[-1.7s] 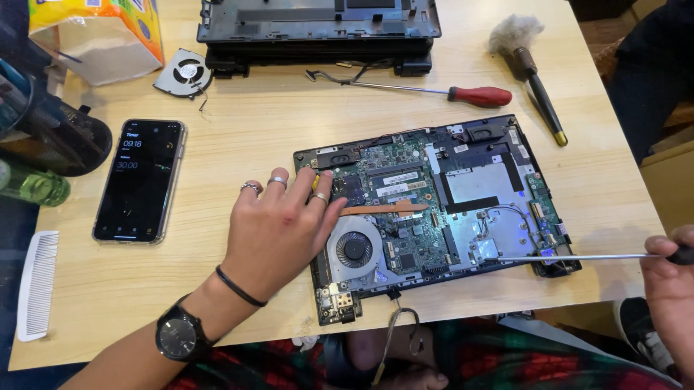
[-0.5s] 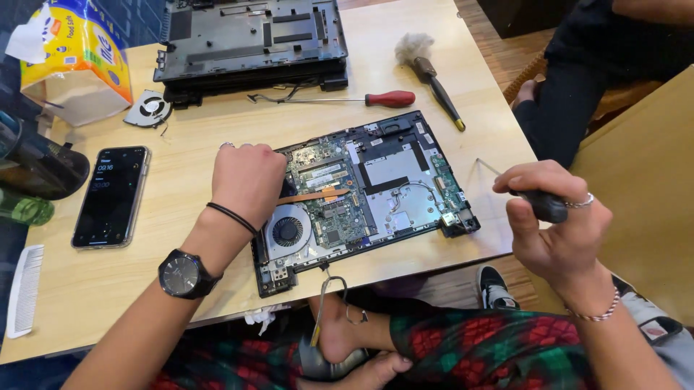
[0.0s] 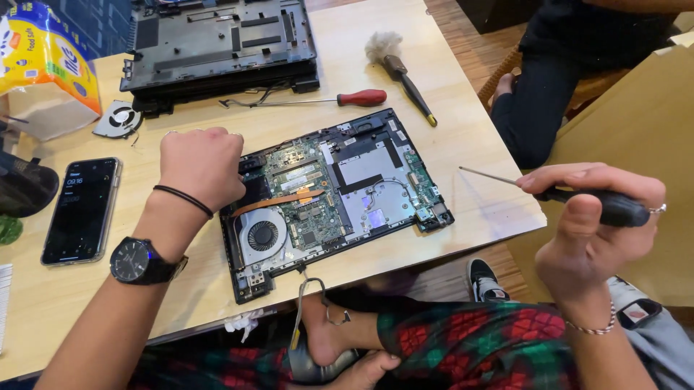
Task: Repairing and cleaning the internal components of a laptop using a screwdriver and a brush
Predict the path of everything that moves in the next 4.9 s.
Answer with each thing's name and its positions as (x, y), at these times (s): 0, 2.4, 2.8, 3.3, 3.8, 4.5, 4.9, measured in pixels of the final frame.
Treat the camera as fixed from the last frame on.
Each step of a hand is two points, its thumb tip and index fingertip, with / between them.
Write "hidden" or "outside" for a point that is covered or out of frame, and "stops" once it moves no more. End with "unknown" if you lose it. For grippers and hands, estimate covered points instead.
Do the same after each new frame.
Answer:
open laptop base with exposed motherboard: (329, 200) (337, 211) (314, 195) (312, 192) (281, 195) stops
black-handled screwdriver: (553, 193) hidden hidden (415, 163) (265, 155) (239, 131) (239, 136)
fluffy brush with black handle: (400, 74) (400, 74) (400, 74) (400, 74) (400, 74) (408, 74) (459, 84)
left hand: (224, 177)/(228, 170) (295, 178)/(288, 146) (274, 164)/(250, 141) (274, 159)/(248, 145) (228, 143)/(253, 135) (210, 141)/(217, 148) (227, 142)/(226, 138)

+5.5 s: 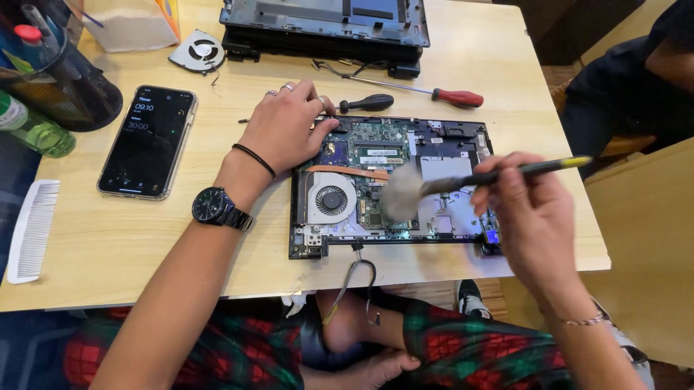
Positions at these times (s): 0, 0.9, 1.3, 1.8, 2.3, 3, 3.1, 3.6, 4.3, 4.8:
black-handled screwdriver: (331, 107) (321, 108) (316, 108) (310, 109) (318, 110) stops
fluffy brush with black handle: (477, 180) (452, 157) (359, 259) (405, 168) (412, 125) (457, 98) (428, 98) (444, 111) (472, 119) (383, 132)
left hand: (336, 121)/(328, 117) (326, 117)/(319, 117) (320, 115)/(321, 115) (322, 119)/(317, 119) (324, 121)/(321, 122) (316, 115)/(322, 124) (318, 116)/(322, 123) (317, 118)/(319, 120) (314, 117)/(324, 124) (316, 130)/(319, 126)
right hand: (504, 173)/(499, 170) (470, 158)/(468, 160) (379, 276)/(371, 280) (406, 179)/(403, 182) (428, 111)/(425, 113) (494, 93)/(503, 89) (466, 93)/(466, 97) (440, 101)/(439, 104) (476, 97)/(482, 102) (380, 117)/(381, 122)

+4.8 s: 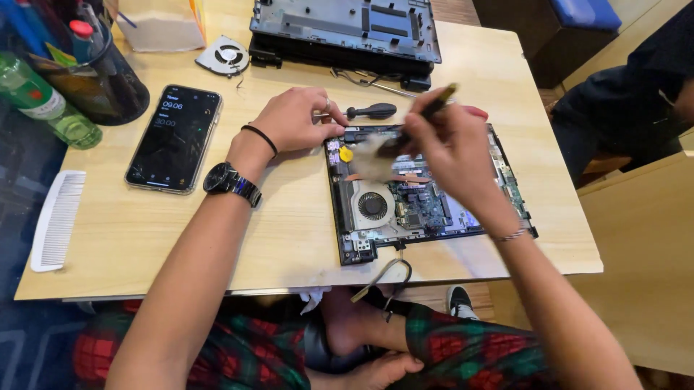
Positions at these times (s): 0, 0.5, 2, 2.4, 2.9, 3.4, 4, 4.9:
black-handled screwdriver: (336, 115) (336, 115) (331, 115) (331, 113) (331, 114) (323, 111) (323, 106) (328, 109)
fluffy brush with black handle: (407, 132) (406, 249) (469, 146) (484, 169) (504, 200) (392, 272) (457, 236) (341, 215)
left hand: (337, 130)/(339, 127) (339, 129)/(342, 125) (330, 126)/(339, 125) (330, 124)/(338, 124) (332, 124)/(337, 126) (326, 118)/(329, 121) stops
right hand: (407, 117)/(407, 122) (398, 258)/(396, 261) (474, 122)/(470, 132) (367, 277)/(349, 266) (491, 187)/(490, 193) (378, 278)/(378, 267) (459, 226)/(451, 213) (328, 217)/(332, 211)

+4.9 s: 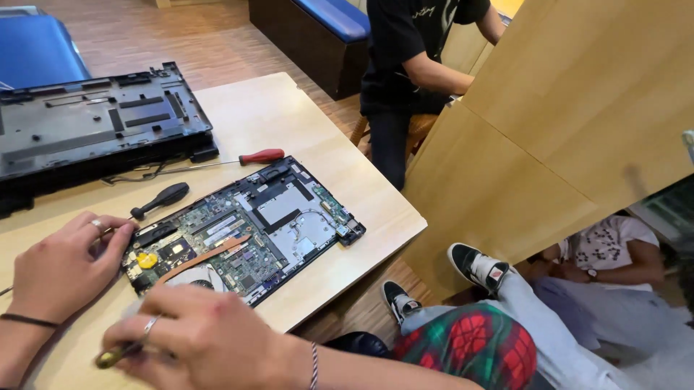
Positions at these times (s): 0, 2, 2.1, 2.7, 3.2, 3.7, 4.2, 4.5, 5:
fluffy brush with black handle: (130, 338) (215, 349) (262, 308) (240, 270) (159, 308) (203, 224) (187, 234) (181, 225) (145, 303)
left hand: (126, 228)/(128, 230) (131, 250)/(126, 233) (133, 249)/(129, 230) (132, 253)/(129, 233) (132, 254)/(129, 233) (130, 256)/(127, 231) (132, 253)/(130, 232) (122, 256)/(131, 231) (127, 250)/(132, 233)
right hand: (118, 349)/(110, 344) (245, 352)/(254, 370) (279, 317)/(276, 317) (249, 264)/(248, 271) (163, 320)/(163, 311) (191, 229)/(195, 218) (176, 239)/(173, 233) (177, 217)/(183, 214) (134, 318)/(139, 308)

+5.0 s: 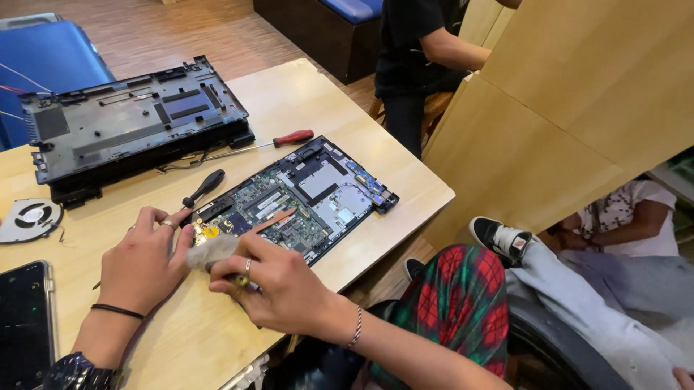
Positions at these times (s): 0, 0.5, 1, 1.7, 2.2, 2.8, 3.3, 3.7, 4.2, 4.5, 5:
black-handled screwdriver: (177, 212) (177, 212) (177, 212) (177, 212) (177, 212) (177, 212) (164, 206) (172, 200) (180, 217) (184, 221) (185, 222)
fluffy brush with black handle: (226, 268) (283, 210) (267, 186) (284, 180) (273, 194) (234, 210) (242, 198) (268, 137) (342, 108) (287, 177) (239, 224)
left hand: (188, 231)/(188, 216) (188, 232)/(185, 216) (188, 236)/(185, 216) (179, 230)/(178, 209) (177, 232)/(169, 209) (179, 230)/(171, 209) (170, 227)/(162, 206) (147, 224)/(156, 208) (169, 224)/(168, 230) (177, 230)/(175, 241) (186, 232)/(171, 265)
right hand: (219, 279)/(220, 272) (283, 216)/(284, 210) (270, 185)/(269, 182) (290, 191)/(291, 181) (287, 195)/(282, 187) (229, 226)/(226, 210) (237, 211)/(235, 202) (255, 143)/(264, 131) (330, 82)/(313, 108) (287, 167)/(276, 164) (244, 215)/(236, 215)

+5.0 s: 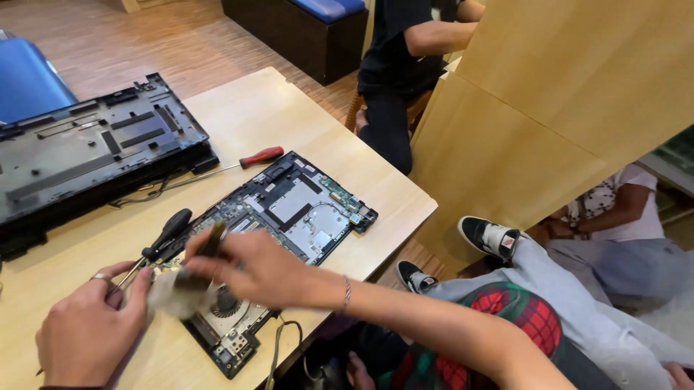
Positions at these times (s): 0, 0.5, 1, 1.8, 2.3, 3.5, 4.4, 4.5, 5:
fluffy brush with black handle: (193, 271) (193, 288) (180, 301) (225, 244) (315, 168) (237, 238) (242, 225) (227, 264) (230, 259)
left hand: (145, 271)/(131, 310) (150, 273)/(129, 302) (148, 273)/(106, 318) (149, 274)/(114, 316) (151, 273)/(135, 302) (200, 294)/(151, 263) (198, 302)/(151, 244) (196, 305)/(154, 244) (200, 298)/(153, 247)
right hand: (197, 261)/(190, 259) (191, 283)/(184, 281) (183, 313)/(183, 304) (227, 252)/(225, 253) (312, 150)/(341, 168) (233, 229)/(234, 230) (243, 211)/(239, 211) (227, 234)/(221, 236) (234, 227)/(229, 230)

